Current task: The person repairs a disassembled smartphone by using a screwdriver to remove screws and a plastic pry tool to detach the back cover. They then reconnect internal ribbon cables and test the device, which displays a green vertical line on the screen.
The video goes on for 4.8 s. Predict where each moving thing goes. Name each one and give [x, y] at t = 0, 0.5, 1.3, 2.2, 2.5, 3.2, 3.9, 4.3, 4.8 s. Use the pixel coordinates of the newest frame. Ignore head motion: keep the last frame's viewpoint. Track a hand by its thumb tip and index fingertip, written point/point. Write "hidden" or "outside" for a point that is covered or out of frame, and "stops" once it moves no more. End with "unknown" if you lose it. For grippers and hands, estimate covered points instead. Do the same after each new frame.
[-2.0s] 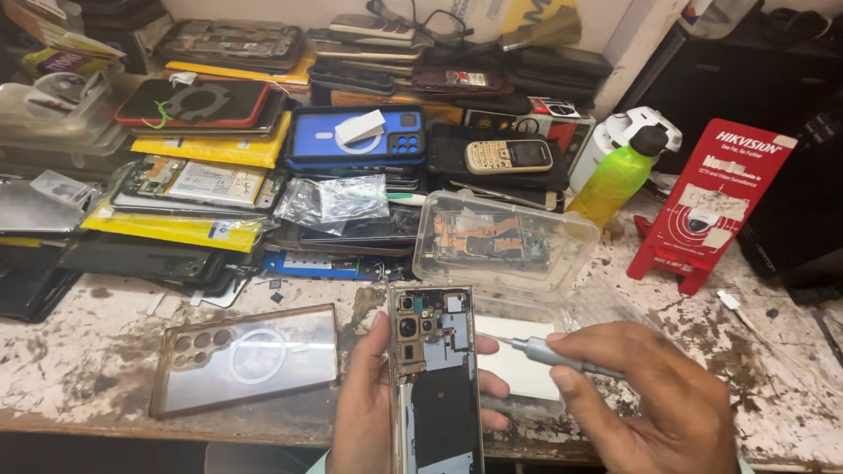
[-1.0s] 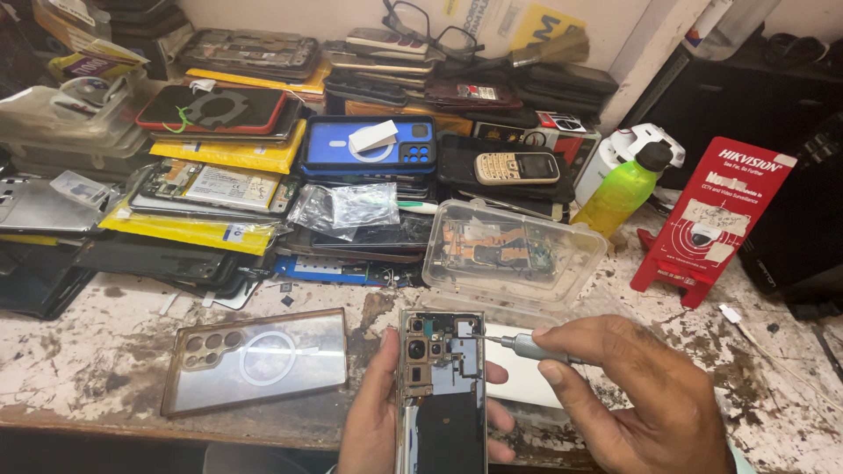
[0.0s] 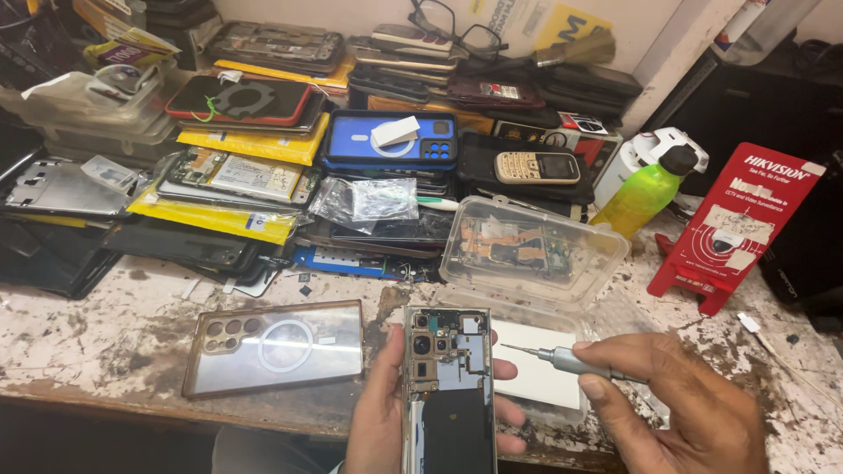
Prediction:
smartphone with exposed internals: [449, 403] [407, 410] [484, 424] [489, 427] [497, 425] [507, 416] [501, 410] [461, 408] [484, 404]
silver precision screwdriver: [576, 362] [605, 350] [541, 369] [539, 359] [549, 354] [562, 329] [541, 326] [586, 326] [580, 349]
left hand: [392, 329]/[486, 336] [343, 341]/[421, 307] [437, 354]/[496, 334] [445, 357]/[496, 334] [456, 351]/[510, 334] [462, 342]/[526, 335] [455, 334]/[537, 352] [396, 344]/[477, 342] [428, 329]/[519, 342]
right hand: [589, 382]/[589, 362] [618, 374]/[619, 355] [551, 395]/[543, 362] [539, 378]/[542, 340] [539, 375]/[529, 325] [563, 334]/[551, 293] [561, 359]/[549, 343] [581, 337]/[570, 324] [582, 368]/[577, 351]

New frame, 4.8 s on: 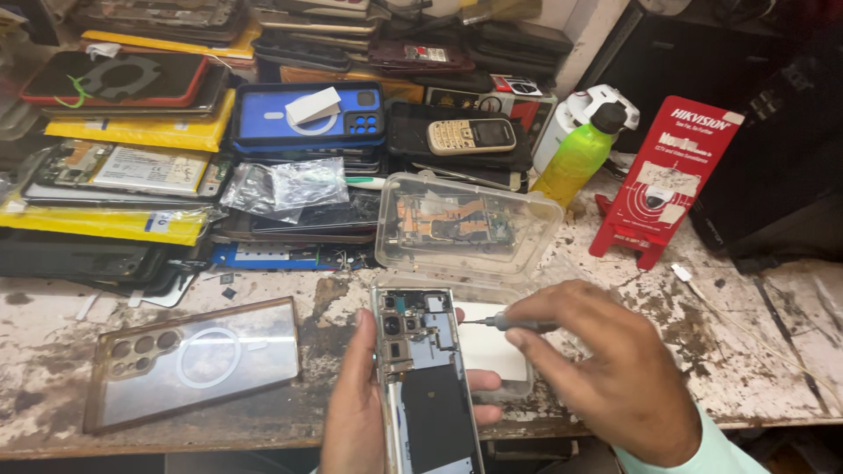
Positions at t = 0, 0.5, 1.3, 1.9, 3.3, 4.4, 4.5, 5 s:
smartphone with exposed internals: [427, 388] [382, 400] [356, 411] [353, 418] [404, 421] [419, 405] [418, 407] [436, 399]
silver precision screwdriver: [518, 323] [621, 292] [501, 339] [528, 317] [540, 281] [512, 402] [536, 381] [552, 337]
phone back cover, white outside and dark inside: [474, 344] [474, 344] [444, 340] [452, 331] [447, 308] [450, 297] stops
left hand: [363, 318]/[460, 320] [305, 340]/[397, 314] [275, 366]/[363, 317] [269, 372]/[353, 327] [344, 350]/[437, 336] [349, 332]/[443, 320] [353, 322]/[460, 317] [372, 322]/[442, 286]
right hand: [521, 342]/[516, 325] [599, 294]/[571, 291] [506, 391]/[477, 326] [518, 344]/[480, 316] [516, 298]/[532, 282] [482, 411]/[477, 411] [505, 388]/[495, 401] [541, 346]/[576, 277]

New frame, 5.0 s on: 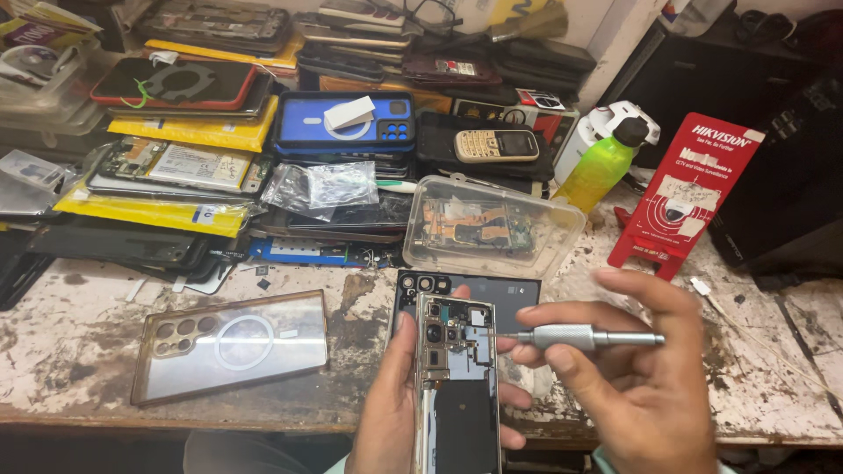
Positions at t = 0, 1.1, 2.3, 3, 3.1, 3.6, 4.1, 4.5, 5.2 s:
smartphone with exposed internals: [457, 396] [451, 397] [458, 395] [463, 399] [462, 396] [466, 396] [462, 393] [462, 394] [453, 420]
silver precision screwdriver: [574, 337] [655, 360] [500, 374] [505, 364] [497, 374] [487, 371] [498, 364] [508, 358] [554, 364]
left hand: [399, 319]/[465, 288] [398, 321]/[465, 292] [403, 319]/[470, 290] [408, 323]/[470, 296] [407, 319]/[471, 288] [413, 315]/[478, 290] [411, 317]/[475, 292] [413, 317]/[475, 291] [401, 349]/[478, 334]
right hand: [564, 346]/[599, 281] [654, 357]/[698, 341] [507, 391]/[515, 369] [498, 392]/[492, 343] [503, 396]/[489, 355] [498, 401]/[481, 346] [503, 375]/[495, 332] [503, 381]/[497, 326] [551, 386]/[542, 365]

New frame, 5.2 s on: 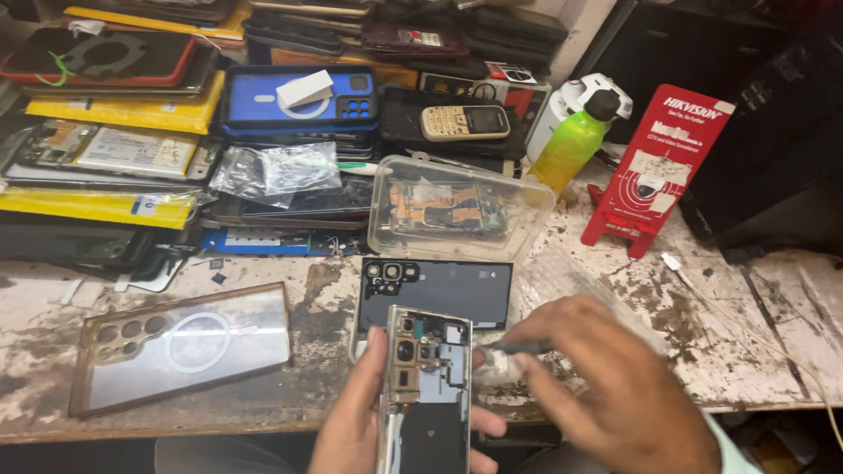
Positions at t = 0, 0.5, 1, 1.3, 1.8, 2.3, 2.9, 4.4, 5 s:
smartphone with exposed internals: [425, 408] [421, 388] [426, 384] [427, 380] [426, 386] [420, 380] [368, 353] [454, 400] [445, 398]
silver precision screwdriver: [527, 346] [630, 295] [577, 309] stops
left hand: [370, 339]/[451, 318] [362, 315]/[452, 304] [363, 308]/[457, 299] [368, 308]/[459, 301] [363, 303]/[472, 314] [357, 296]/[458, 296] [295, 343]/[352, 265] [410, 379]/[460, 360] [420, 388]/[450, 345]
right hand: [525, 369]/[516, 348] [622, 307]/[632, 290] [561, 338]/[574, 321] [467, 457]/[457, 399] outside/[457, 401] [458, 461]/[454, 394] [468, 415]/[471, 376] [497, 326]/[481, 300] [483, 358]/[478, 341]

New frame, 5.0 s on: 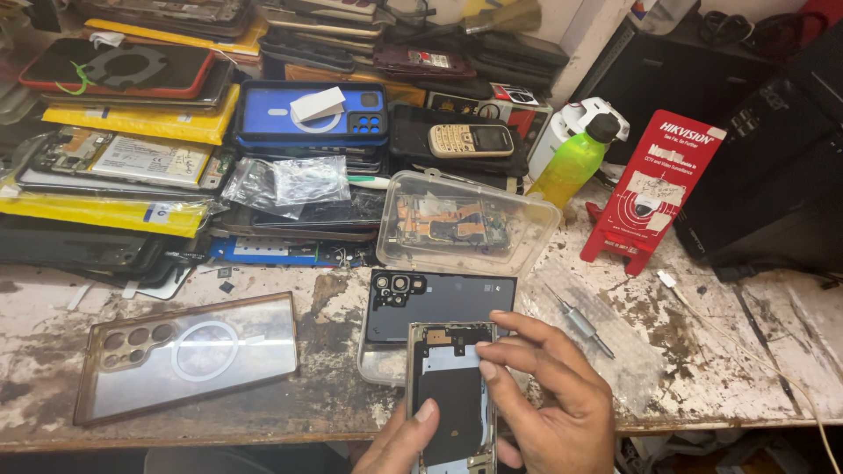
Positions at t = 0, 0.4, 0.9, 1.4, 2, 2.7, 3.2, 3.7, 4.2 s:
smartphone with exposed internals: [452, 411] [453, 417] [456, 413] [461, 415] [461, 421] [460, 420] [464, 423] [458, 422] [456, 415]
left hand: [427, 400]/[455, 358] [434, 403]/[466, 366] [435, 405]/[449, 375] [445, 411]/[456, 370] [453, 415]/[462, 374] [455, 416]/[473, 377] [459, 420]/[474, 375] [450, 418]/[472, 372] [456, 443]/[469, 378]
right hand: [490, 371]/[486, 354] [485, 377]/[482, 363] [478, 381]/[490, 347] [488, 364]/[497, 357] [497, 372]/[507, 372] [486, 387]/[504, 366] [489, 390]/[512, 375] [499, 396]/[515, 374] [530, 465]/[546, 438]

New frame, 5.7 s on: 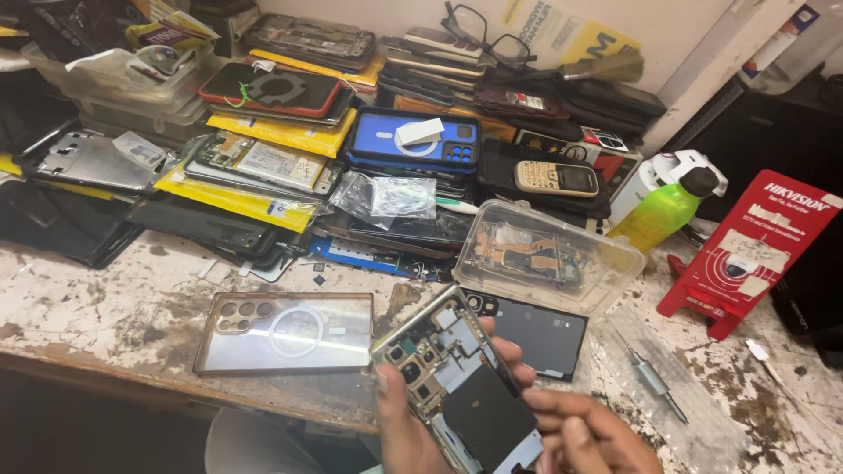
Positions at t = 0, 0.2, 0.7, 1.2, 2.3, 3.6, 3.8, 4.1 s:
smartphone with exposed internals: [466, 395] [479, 402] [481, 404] [482, 406] [510, 426] [517, 436] [518, 439] [517, 443]
left hand: [373, 364]/[477, 325] [379, 367]/[499, 341] [383, 358]/[502, 343] [382, 361]/[503, 342] [440, 360]/[522, 369] [472, 356]/[547, 393] [479, 356]/[546, 397] [493, 357]/[552, 410]
right hand: [561, 427]/[551, 406] [526, 433]/[540, 404] [528, 437]/[546, 414] [529, 441]/[551, 418] [531, 419]/[530, 392] [554, 424]/[545, 396] [565, 435]/[548, 405] [571, 436]/[555, 409]

